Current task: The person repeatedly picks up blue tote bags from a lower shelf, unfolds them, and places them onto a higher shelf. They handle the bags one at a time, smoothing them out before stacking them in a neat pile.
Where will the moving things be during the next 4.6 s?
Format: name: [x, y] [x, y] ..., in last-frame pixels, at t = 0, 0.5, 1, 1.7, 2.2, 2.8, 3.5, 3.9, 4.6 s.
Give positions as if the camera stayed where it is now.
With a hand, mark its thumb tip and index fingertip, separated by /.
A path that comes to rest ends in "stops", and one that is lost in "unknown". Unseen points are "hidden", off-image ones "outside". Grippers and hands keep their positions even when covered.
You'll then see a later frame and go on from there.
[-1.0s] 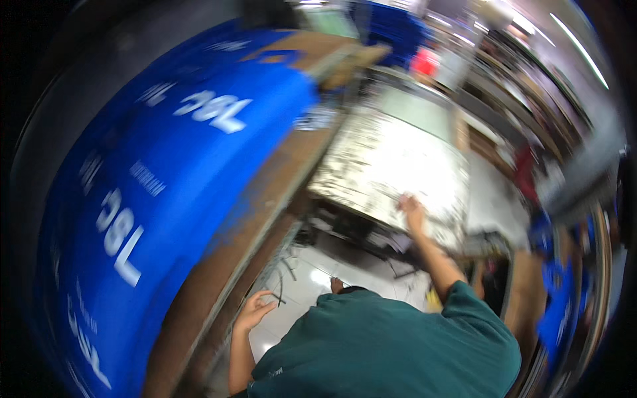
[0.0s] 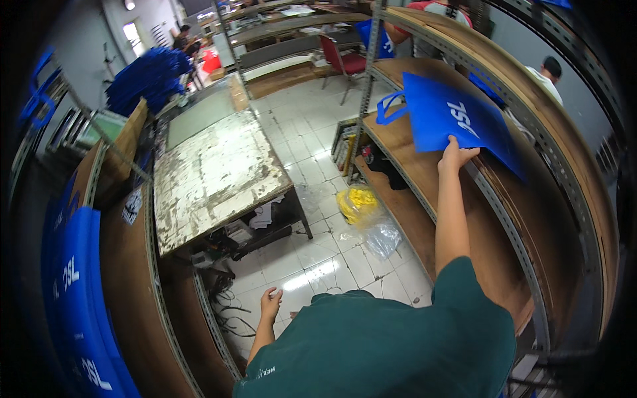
blue tote bag with white logo: [453, 117] [291, 144] [163, 207] [143, 178] [96, 194] [89, 210] [96, 219] [97, 222] [81, 214]
left hand: [281, 292]/[276, 289] [238, 298]/[238, 299] [211, 263]/[197, 256] [162, 262]/[148, 256] [109, 253]/[93, 259] [81, 229]/[73, 239] [80, 233]/[75, 244] [83, 234]/[77, 246] [84, 236]/[69, 238]
right hand: [449, 134]/[472, 139] [280, 128]/[259, 99] [197, 113]/[159, 129] [165, 1]/outside [61, 109]/[55, 115] [66, 165]/[64, 165] [76, 184]/[70, 189] [75, 187]/[70, 190] [85, 140]/[77, 135]

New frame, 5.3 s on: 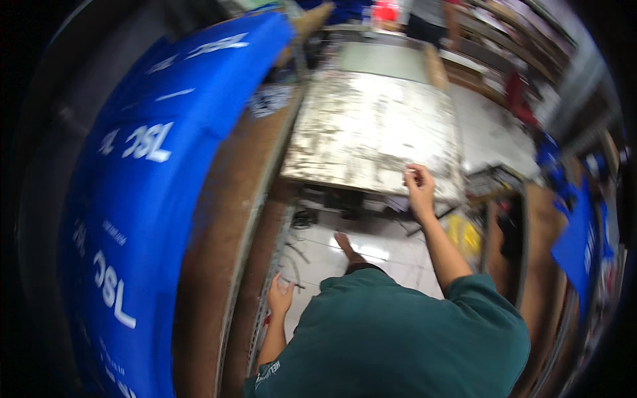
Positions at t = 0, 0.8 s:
left hand: [293, 286]/[280, 276] [343, 307]/[331, 297]
right hand: [410, 173]/[410, 168] [572, 247]/[571, 243]

